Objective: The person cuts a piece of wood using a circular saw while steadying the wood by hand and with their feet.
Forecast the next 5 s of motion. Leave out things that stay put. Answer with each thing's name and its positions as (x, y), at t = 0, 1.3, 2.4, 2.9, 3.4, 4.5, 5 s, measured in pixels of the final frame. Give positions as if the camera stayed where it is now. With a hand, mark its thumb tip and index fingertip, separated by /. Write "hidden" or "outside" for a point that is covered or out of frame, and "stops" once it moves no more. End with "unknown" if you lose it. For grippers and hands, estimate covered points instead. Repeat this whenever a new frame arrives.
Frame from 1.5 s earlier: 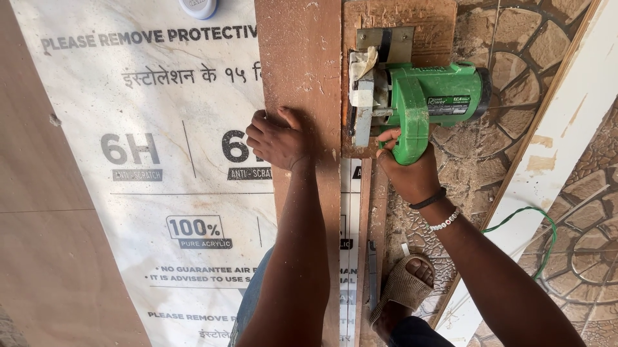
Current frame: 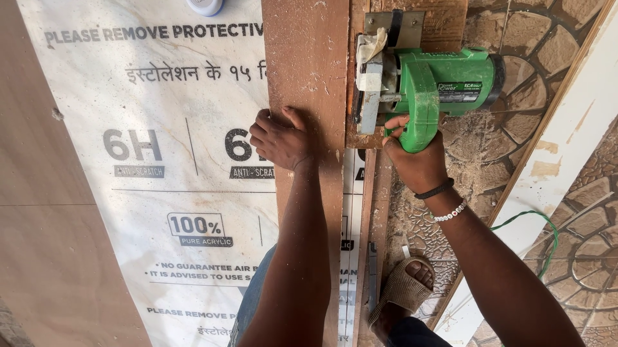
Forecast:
green circular saw: (420, 82) (418, 72) (419, 56) (420, 49) (418, 51) (421, 46) (423, 47)
left hand: (286, 106)/(267, 114) (284, 110)/(264, 117) (284, 113)/(265, 119) (284, 114)/(265, 120) (285, 119)/(265, 126) stops
right hand: (386, 139)/(389, 124) (384, 131)/(387, 116) (386, 115)/(391, 101) (386, 109)/(390, 96) (386, 111)/(388, 97) (386, 104)/(392, 90) (388, 106)/(390, 91)

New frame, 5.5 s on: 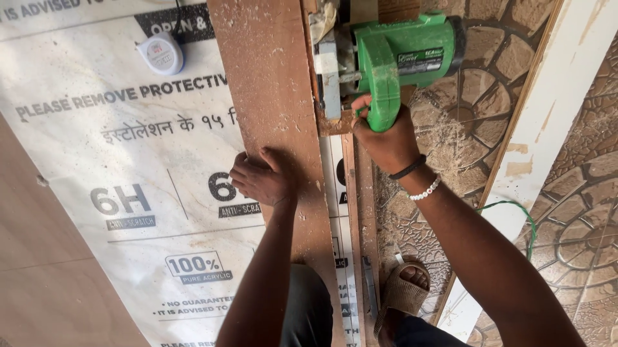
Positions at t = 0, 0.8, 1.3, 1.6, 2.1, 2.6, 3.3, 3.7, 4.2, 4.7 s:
green circular saw: (379, 60) (362, 45) (353, 50) (351, 51) (351, 57) (353, 53) (355, 36) (355, 36) (355, 29) (357, 18)
left hand: (263, 147)/(246, 156) (222, 45)/(216, 79) (220, 50)/(212, 83) (219, 54)/(213, 83) (219, 55)/(214, 83) (222, 56)/(215, 81) stops
right hand: (356, 121)/(355, 106) (344, 113)/(345, 100) (337, 113)/(342, 108) (335, 114)/(337, 109) (335, 119)/(335, 109) (334, 114)/(335, 104) (335, 98)/(335, 83) (335, 100)/(336, 83) (337, 96)/(338, 76) (340, 89)/(339, 68)

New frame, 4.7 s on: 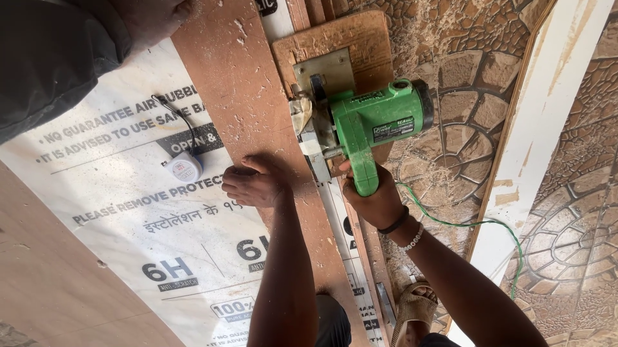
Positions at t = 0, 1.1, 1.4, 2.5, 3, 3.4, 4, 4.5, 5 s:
green circular saw: (353, 120) (353, 107) (353, 104) (357, 98) (348, 90) (352, 84) (353, 75) (342, 64) (329, 60)
left hand: (243, 156)/(241, 169) (245, 153)/(240, 167) (245, 154)/(240, 168) (248, 155)/(241, 168) (244, 155)/(242, 169) (243, 147)/(241, 160) (249, 136)/(238, 153) (242, 124)/(227, 137) (233, 98)/(191, 82)
right hand: (347, 185)/(344, 169) (344, 172)/(341, 155) (345, 170)/(341, 153) (346, 163)/(343, 148) (343, 154)/(338, 137) (342, 152)/(339, 136) (343, 141)/(340, 125) (329, 128)/(327, 116) (318, 111)/(315, 102)

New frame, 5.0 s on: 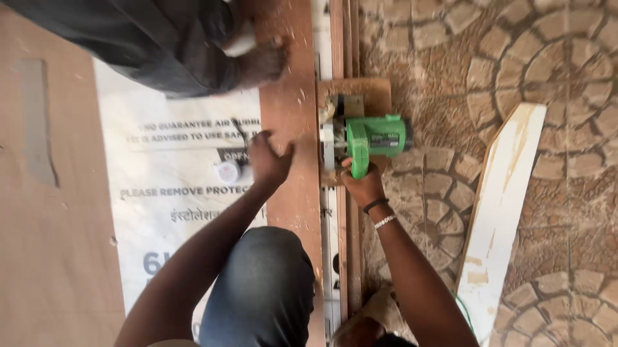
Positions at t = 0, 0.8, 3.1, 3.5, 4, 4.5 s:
green circular saw: (360, 136) (358, 110) hidden (365, 86) (366, 77) (369, 76)
left hand: (292, 146)/(270, 133) (373, 159)/(369, 130) unknown
right hand: (345, 172)/(345, 165) (341, 149)/(348, 141) (333, 57)/(343, 38) (339, 97)/(348, 77) (339, 107)/(349, 91) (347, 102)/(353, 91)

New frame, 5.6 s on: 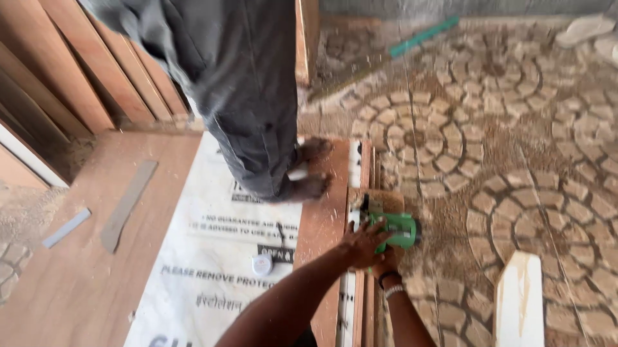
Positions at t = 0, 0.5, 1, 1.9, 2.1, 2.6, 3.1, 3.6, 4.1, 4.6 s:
left hand: (385, 258)/(393, 231) (384, 256)/(393, 227) (384, 259)/(392, 232) (331, 259)/(315, 210) stops
right hand: (362, 247)/(369, 236) (366, 249)/(371, 238) (371, 248)/(371, 239) (371, 257)/(371, 252) (367, 256)/(368, 252) (363, 252)/(367, 250) (362, 251)/(367, 249) (363, 249)/(366, 246) stops

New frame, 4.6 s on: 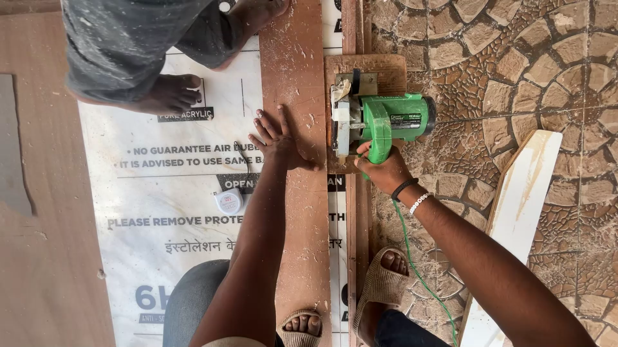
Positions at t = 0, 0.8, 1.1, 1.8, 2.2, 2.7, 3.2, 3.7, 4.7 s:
green circular saw: (379, 118) (379, 114) (378, 112) (373, 104) (373, 103) (373, 105) (373, 103) stops
left hand: (316, 173)/(278, 107) (317, 174)/(279, 109) (316, 174)/(279, 110) (295, 103)/(299, 72) (302, 104)/(313, 76) (292, 106)/(263, 88) (290, 111)/(264, 94) stops
right hand: (357, 161)/(360, 154) (358, 158)/(360, 151) (357, 155)/(360, 149) (354, 148)/(356, 143) (353, 145)/(356, 139) (352, 147)/(354, 140) (353, 147)/(355, 142) (354, 145)/(357, 139) (357, 142)/(358, 135)

